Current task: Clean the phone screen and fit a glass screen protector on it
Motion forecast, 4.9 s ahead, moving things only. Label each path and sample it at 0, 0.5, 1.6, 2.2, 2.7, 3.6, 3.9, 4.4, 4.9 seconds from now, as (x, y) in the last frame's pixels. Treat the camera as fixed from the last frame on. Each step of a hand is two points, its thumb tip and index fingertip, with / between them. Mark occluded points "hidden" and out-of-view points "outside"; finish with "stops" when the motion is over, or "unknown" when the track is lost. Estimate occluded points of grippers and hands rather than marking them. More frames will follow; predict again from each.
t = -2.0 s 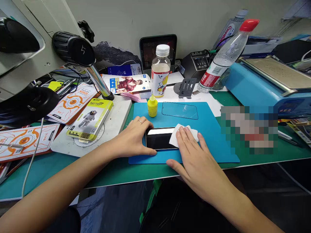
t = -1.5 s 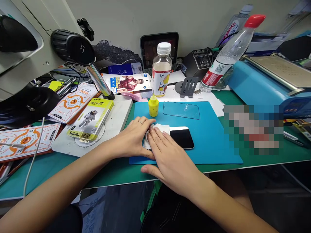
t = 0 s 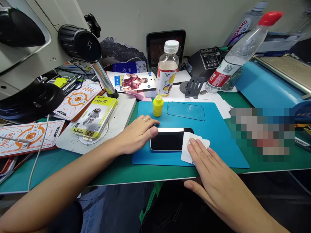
white cleaning cloth: (193, 147) (206, 152) (204, 126) stops
small yellow dropper bottle: (158, 106) (158, 106) (157, 105) (198, 132) (192, 135) (191, 135) (191, 135) (191, 137) (190, 138)
left hand: (159, 128)/(160, 126) (168, 160)/(162, 128) (159, 151)/(155, 132) stops
right hand: (182, 179)/(187, 144) (210, 166)/(203, 154) (155, 110)/(155, 102) (192, 136)/(193, 118) (192, 140)/(187, 126) (191, 140)/(187, 127) (191, 140)/(187, 126) (190, 140)/(186, 130) (190, 142)/(186, 131)

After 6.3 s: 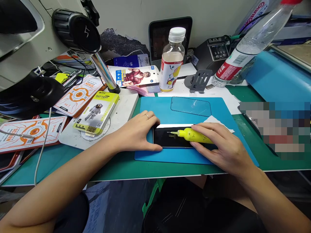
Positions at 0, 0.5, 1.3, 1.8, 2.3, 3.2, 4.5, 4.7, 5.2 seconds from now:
small yellow dropper bottle: (194, 135) (194, 135) (217, 134) (215, 135) (218, 134) (216, 134) (216, 135) (216, 135) (223, 135)
right hand: (195, 139)/(191, 126) (195, 139)/(190, 127) (213, 139)/(212, 124) (212, 139)/(211, 126) (215, 138)/(214, 124) (214, 139)/(211, 125) (211, 140)/(210, 123) (212, 140)/(211, 123) (216, 138)/(227, 116)

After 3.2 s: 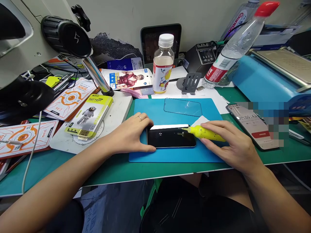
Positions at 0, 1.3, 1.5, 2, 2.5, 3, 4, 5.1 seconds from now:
small yellow dropper bottle: (205, 133) (205, 133) (205, 134) (211, 134) (210, 126) (152, 100) stops
right hand: (204, 137)/(200, 124) (201, 138)/(199, 122) (202, 139)/(200, 122) (205, 137)/(213, 115) (206, 132)/(208, 115) (151, 104)/(153, 94) (202, 136)/(199, 135) (205, 118)/(200, 114)

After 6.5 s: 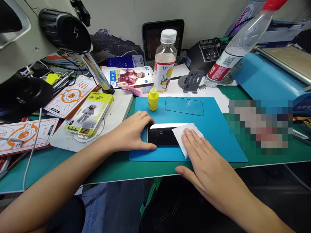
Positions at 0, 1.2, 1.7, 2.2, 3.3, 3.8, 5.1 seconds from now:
white cleaning cloth: (187, 137) (184, 132) (185, 137) (182, 135) (175, 133) (166, 135) (186, 133)
left hand: (157, 146)/(153, 128) (156, 147)/(153, 128) (157, 147)/(153, 128) (156, 147)/(153, 128) (156, 147)/(153, 128) (143, 125)/(153, 113) (142, 116)/(145, 122)
right hand: (174, 166)/(180, 133) (166, 158)/(178, 129) (164, 164)/(177, 133) (159, 159)/(173, 130) (153, 161)/(165, 130) (150, 172)/(158, 133) (167, 161)/(179, 130)

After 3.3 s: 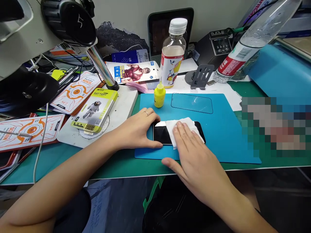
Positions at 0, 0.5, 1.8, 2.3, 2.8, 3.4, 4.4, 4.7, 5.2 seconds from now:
white cleaning cloth: (183, 131) (173, 134) (194, 132) (171, 131) (167, 130) (162, 125) (164, 130) (196, 131) (161, 129)
left hand: (162, 145)/(158, 125) (148, 122)/(159, 110) (148, 113)/(151, 119) (152, 110)/(152, 119) (150, 110)/(151, 117) (147, 111)/(148, 116) (153, 118)/(162, 116) (154, 119)/(163, 115) (149, 114)/(159, 112)
right hand: (159, 159)/(171, 128) (156, 170)/(164, 131) (173, 160)/(186, 128) (150, 162)/(162, 128) (145, 164)/(156, 130) (134, 154)/(149, 123) (136, 162)/(152, 128) (175, 157)/(186, 128) (135, 160)/(149, 126)

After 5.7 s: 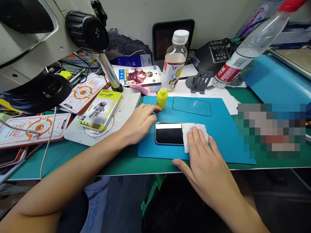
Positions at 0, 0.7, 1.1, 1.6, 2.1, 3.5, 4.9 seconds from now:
white cleaning cloth: (194, 135) (192, 139) (177, 128) (186, 137) (166, 135) (195, 140) (194, 141)
left hand: (154, 115)/(162, 114) (155, 114)/(162, 116) (151, 114)/(158, 114) (152, 115)/(159, 116) (150, 121)/(160, 116) stops
right hand: (173, 159)/(188, 130) (176, 170)/(184, 139) (151, 148)/(168, 122) (171, 166)/(178, 136) (144, 165)/(155, 131) (176, 168)/(186, 137) (175, 170)/(187, 139)

